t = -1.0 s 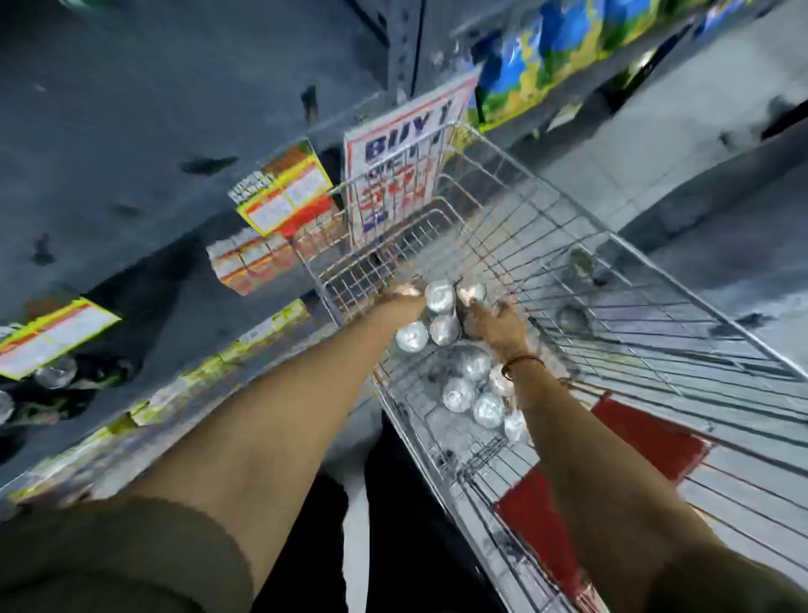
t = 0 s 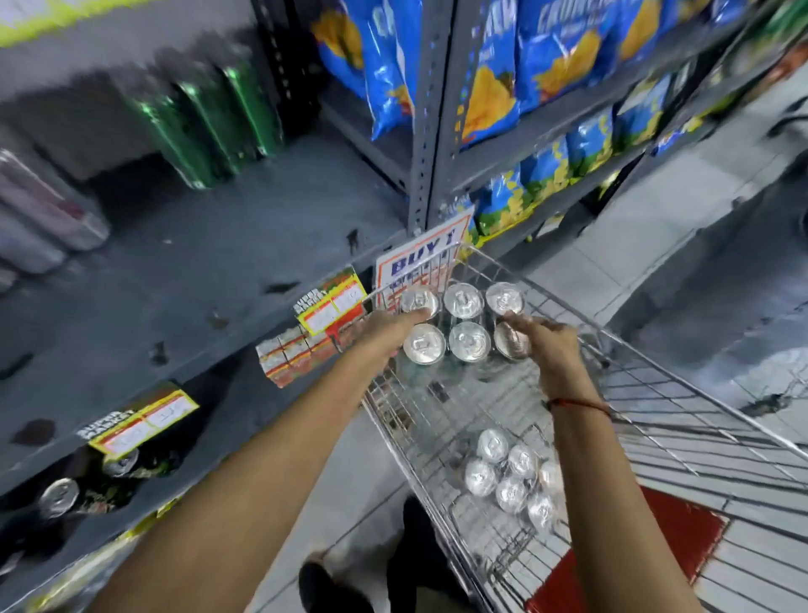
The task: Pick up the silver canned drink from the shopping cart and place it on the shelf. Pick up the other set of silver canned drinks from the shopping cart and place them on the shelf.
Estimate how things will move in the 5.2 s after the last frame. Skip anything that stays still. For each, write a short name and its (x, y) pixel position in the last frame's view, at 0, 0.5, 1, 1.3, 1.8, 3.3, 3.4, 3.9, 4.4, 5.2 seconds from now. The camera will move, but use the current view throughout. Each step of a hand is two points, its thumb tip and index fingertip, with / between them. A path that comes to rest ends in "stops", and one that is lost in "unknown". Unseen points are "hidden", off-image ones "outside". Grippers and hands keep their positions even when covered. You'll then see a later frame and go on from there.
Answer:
six-pack of green cans: (463, 330) (346, 205) (274, 195) (277, 194) stops
six-pack of silver cans: (510, 478) (510, 478) (510, 478) (510, 478) (510, 478) (420, 361) (379, 344) (42, 330) outside (25, 322)
left hand: (435, 308)/(414, 316) (292, 175)/(263, 228) (237, 175)/(207, 198) (254, 179)/(193, 170) (484, 404)/(457, 381) (376, 324)/(354, 347) (329, 296)/(308, 320) outside outside (61, 420)/outside
right hand: (505, 314)/(508, 319) (390, 167)/(397, 160) (292, 146)/(315, 149) (323, 155)/(351, 146) (521, 414)/(528, 413) (489, 311)/(512, 340) (455, 276)/(475, 298) (107, 243)/(134, 243) (0, 261)/(65, 254) (128, 384)/(134, 315)

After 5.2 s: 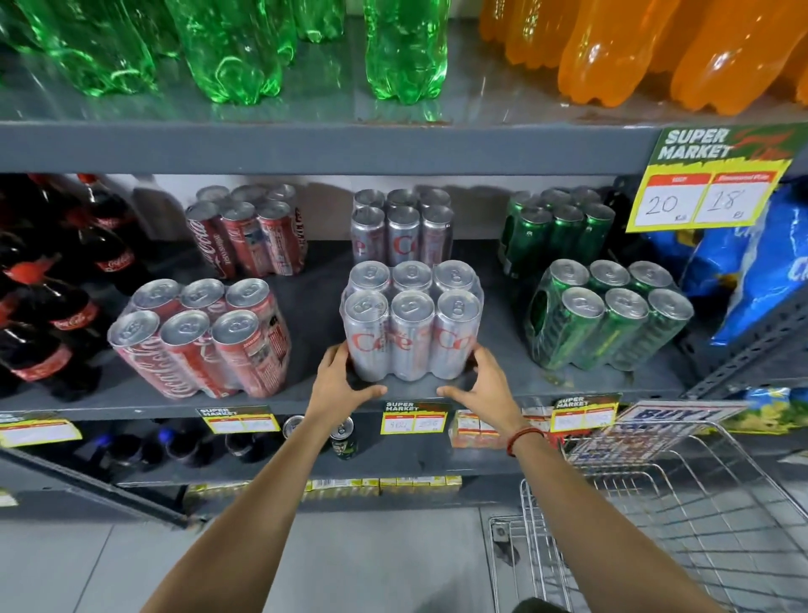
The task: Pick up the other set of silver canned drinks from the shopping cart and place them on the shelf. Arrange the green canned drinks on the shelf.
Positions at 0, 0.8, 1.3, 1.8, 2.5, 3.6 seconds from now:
left hand: (388, 389)/(359, 344) (388, 393)/(360, 353) (385, 394)/(351, 362) (540, 393)/(527, 360) (571, 386)/(540, 344) (562, 379)/(545, 357)
right hand: (434, 390)/(456, 346) (440, 391)/(461, 356) (440, 392)/(464, 351) (618, 379)/(630, 366) (629, 388)/(651, 345) (635, 388)/(643, 385)

